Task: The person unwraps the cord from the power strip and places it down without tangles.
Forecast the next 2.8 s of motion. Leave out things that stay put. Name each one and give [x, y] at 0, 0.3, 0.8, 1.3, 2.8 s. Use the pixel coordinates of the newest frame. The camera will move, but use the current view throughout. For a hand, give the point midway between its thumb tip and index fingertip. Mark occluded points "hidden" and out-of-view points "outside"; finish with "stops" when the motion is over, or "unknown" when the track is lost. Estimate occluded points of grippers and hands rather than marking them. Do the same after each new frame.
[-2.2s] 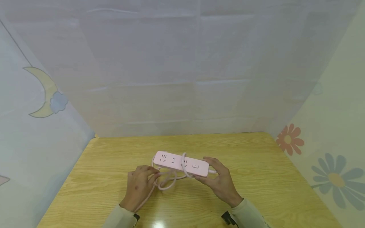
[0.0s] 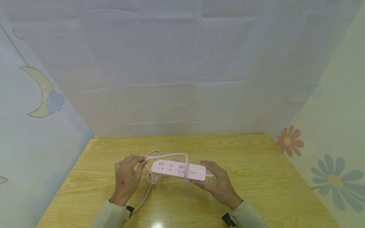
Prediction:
pink power strip with cord: [179, 170] [180, 169] [183, 165] [185, 163] [185, 161]
left hand: [150, 163] [151, 165] [156, 175] [160, 185] [163, 185]
right hand: [199, 176] [200, 175] [202, 172] [203, 171] [205, 170]

